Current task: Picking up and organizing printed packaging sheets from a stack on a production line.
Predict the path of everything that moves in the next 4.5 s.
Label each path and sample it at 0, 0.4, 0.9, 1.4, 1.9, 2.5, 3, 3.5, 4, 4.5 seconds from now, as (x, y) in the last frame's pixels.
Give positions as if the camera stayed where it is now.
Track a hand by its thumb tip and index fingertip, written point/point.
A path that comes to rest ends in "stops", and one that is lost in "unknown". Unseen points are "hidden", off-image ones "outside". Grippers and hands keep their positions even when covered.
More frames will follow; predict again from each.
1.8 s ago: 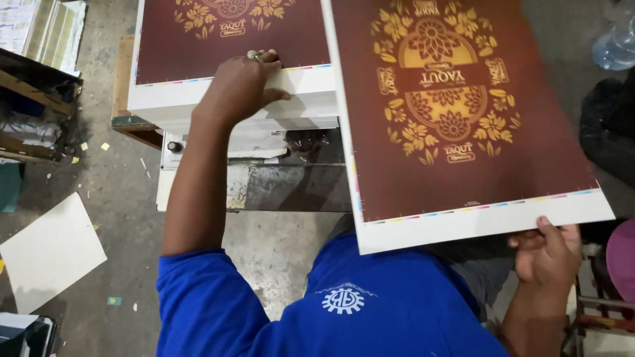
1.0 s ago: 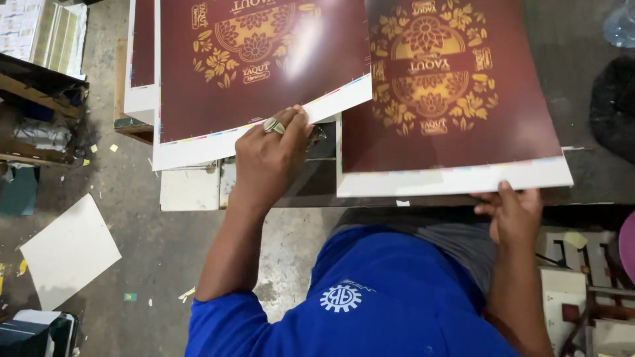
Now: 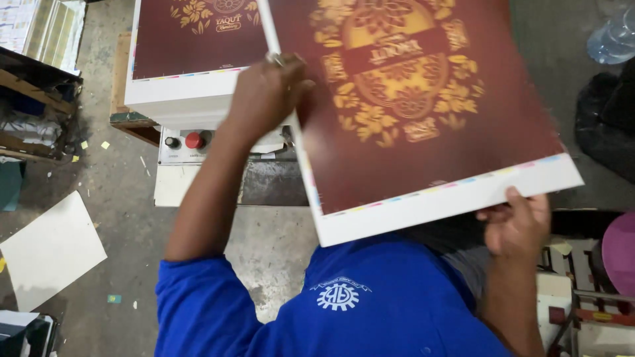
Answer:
maroon and gold printed sheet: (407, 79) (459, 98) (439, 101) (436, 48) (436, 48) hidden hidden hidden hidden hidden
maroon and gold printed sheet: (203, 32) (233, 30) (246, 42) (264, 55) (362, 65) (464, 96) (442, 95) (445, 29) stops
maroon and gold printed sheet: hidden hidden (143, 41) (143, 41) (143, 41) (230, 23) (259, 42) (260, 43) (375, 55) (452, 102)
maroon and gold printed sheet: hidden hidden hidden hidden hidden hidden (132, 23) (132, 23) (132, 23) outside
left hand: (309, 88)/(296, 75) (290, 90)/(280, 54) (288, 100)/(285, 88) (333, 152)/(328, 133) (357, 142)/(347, 115) (279, 78)/(272, 57) (300, 110)/(298, 99) (346, 154)/(340, 138) (345, 138)/(335, 112) (286, 92)/(273, 61)
right hand: (508, 188)/(509, 177) (544, 222)/(546, 212) (508, 212)/(515, 200) (489, 172)/(499, 157) (473, 181)/(473, 168) (556, 225)/(559, 215) (518, 205)/(524, 191) (479, 171)/(485, 154) (480, 177)/(482, 160) (543, 216)/(549, 207)

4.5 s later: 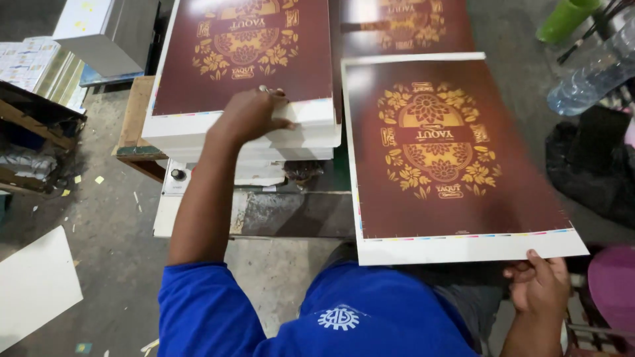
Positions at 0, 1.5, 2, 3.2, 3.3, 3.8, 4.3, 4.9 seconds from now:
maroon and gold printed sheet: (442, 144) (471, 82) hidden hidden hidden hidden hidden hidden
maroon and gold printed sheet: (248, 42) (364, 113) (443, 139) (453, 87) (453, 87) hidden hidden hidden
maroon and gold printed sheet: hidden (205, 73) (244, 75) (319, 102) (329, 101) (417, 117) (441, 146) (427, 100)
maroon and gold printed sheet: hidden hidden hidden (194, 73) (194, 73) (194, 73) (241, 60) (283, 93)
left hand: (292, 130)/(281, 103) (354, 179)/(342, 157) (287, 132)/(277, 103) (387, 208)/(381, 191) (401, 217)/(394, 195) (302, 125)/(285, 91) (276, 86)/(274, 82) (324, 169)/(320, 156)
right hand: (531, 250)/(534, 242) (466, 212)/(463, 196) (539, 260)/(541, 245) (428, 213)/(422, 196) (421, 211)/(412, 198) (516, 231)/(517, 222) (527, 251)/(529, 243) (491, 185)/(490, 176)

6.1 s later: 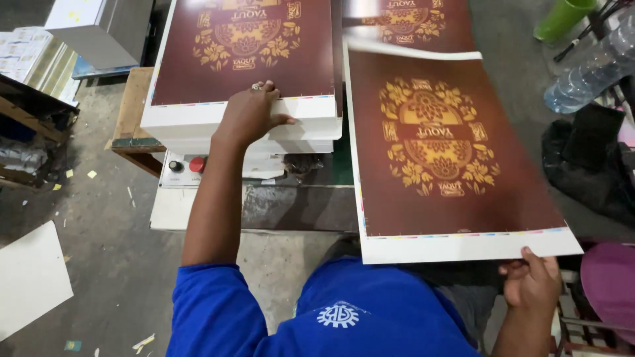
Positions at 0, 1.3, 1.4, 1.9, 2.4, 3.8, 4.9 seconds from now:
maroon and gold printed sheet: (442, 141) (443, 72) (443, 72) hidden hidden hidden hidden
maroon and gold printed sheet: (248, 38) (313, 91) (332, 96) (424, 123) (437, 142) outside hidden
maroon and gold printed sheet: hidden (188, 68) (188, 68) (188, 68) (255, 65) (428, 103) (419, 98)
maroon and gold printed sheet: hidden hidden hidden hidden hidden (243, 15) (247, 42)
left hand: (295, 119)/(275, 88) (382, 210)/(375, 197) (402, 226)/(394, 209) (301, 135)/(286, 100) (281, 110)/(276, 105) (305, 119)/(291, 85) (285, 101)/(281, 104)
right hand: (525, 249)/(528, 241) (413, 212)/(409, 194) (411, 210)/(405, 194) (501, 231)/(503, 222) (498, 240)/(501, 230) (509, 216)/(517, 203) (489, 186)/(488, 179)

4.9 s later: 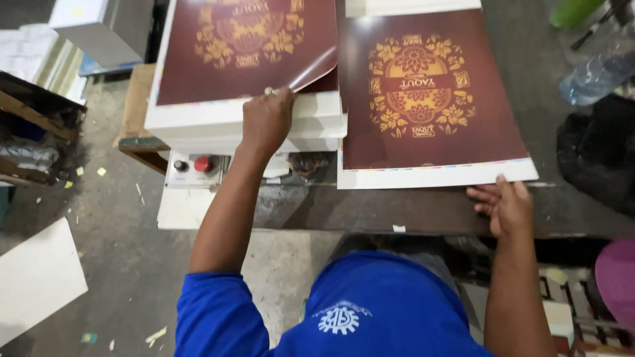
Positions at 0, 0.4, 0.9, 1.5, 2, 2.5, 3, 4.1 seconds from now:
maroon and gold printed sheet: (427, 89) (439, 51) (439, 51) (439, 51) hidden hidden hidden hidden
maroon and gold printed sheet: (250, 35) (294, 52) (387, 81) (449, 129) (436, 123) (426, 35) outside hidden
maroon and gold printed sheet: hidden (221, 12) (221, 12) (221, 12) (254, 37) (240, 3) (251, 5) (436, 99)
maroon and gold printed sheet: hidden hidden hidden hidden hidden hidden (329, 61) (260, 47)
left hand: (289, 95)/(285, 99) (358, 145)/(355, 132) (337, 177)/(331, 151) (314, 141)/(298, 112) (311, 98)/(298, 87) (298, 86)/(286, 89) (299, 77)/(299, 67) (298, 93)/(284, 90)
right hand: (499, 179)/(498, 172) (434, 199)/(432, 178) (476, 198)/(475, 186) (524, 235)/(528, 221) (506, 214)/(510, 202) (488, 108)/(483, 106) (420, 173)/(415, 158) (499, 190)/(503, 179)

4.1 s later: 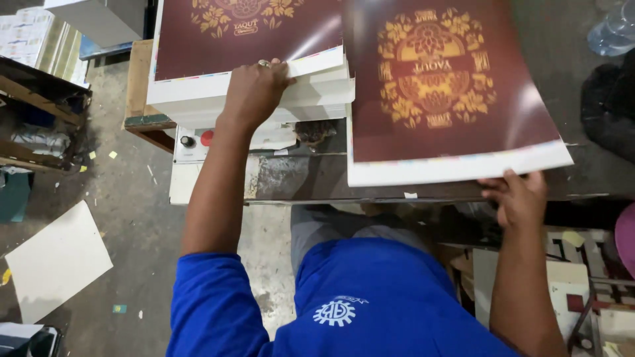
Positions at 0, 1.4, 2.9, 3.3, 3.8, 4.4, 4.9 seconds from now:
maroon and gold printed sheet: (442, 74) outside hidden hidden hidden hidden hidden
maroon and gold printed sheet: (248, 28) (460, 61) outside hidden hidden hidden hidden
maroon and gold printed sheet: hidden outside (331, 36) (464, 49) (476, 81) (456, 57) outside
maroon and gold printed sheet: hidden hidden hidden (282, 41) (244, 45) (238, 27) (244, 10)
left hand: (293, 76)/(278, 73) (302, 86)/(269, 46) (393, 153)/(387, 120) (318, 93)/(288, 55) (218, 70)/(211, 54) (241, 123)/(242, 102) (268, 142)/(267, 118)
right hand: (508, 168)/(513, 156) (529, 183)/(538, 168) (431, 144)/(432, 117) (550, 187)/(559, 166) (550, 211)/(555, 196) (516, 161)/(526, 146) (476, 58)/(480, 52)

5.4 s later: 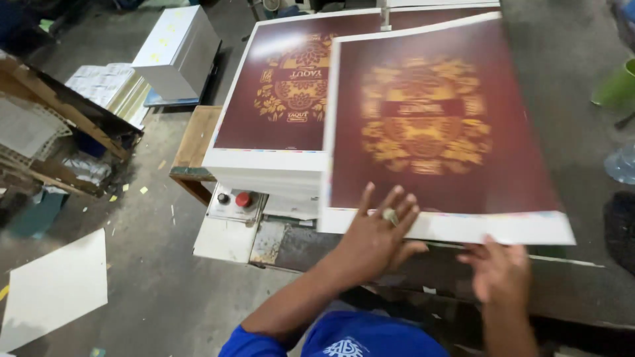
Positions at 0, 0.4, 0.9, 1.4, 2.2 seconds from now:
maroon and gold printed sheet: (427, 119) (485, 173) (456, 126) (490, 97) (490, 97)
maroon and gold printed sheet: (283, 81) (283, 81) (310, 99) (377, 133) (473, 191)
left hand: (411, 241)/(409, 202) (352, 173)/(326, 137) (324, 143)/(321, 145) (438, 256)/(432, 222) (317, 153)/(307, 143)
right hand: (486, 239)/(492, 228) (541, 284)/(548, 270) (502, 213)/(500, 206) (453, 232)/(442, 220) (566, 308)/(573, 295)

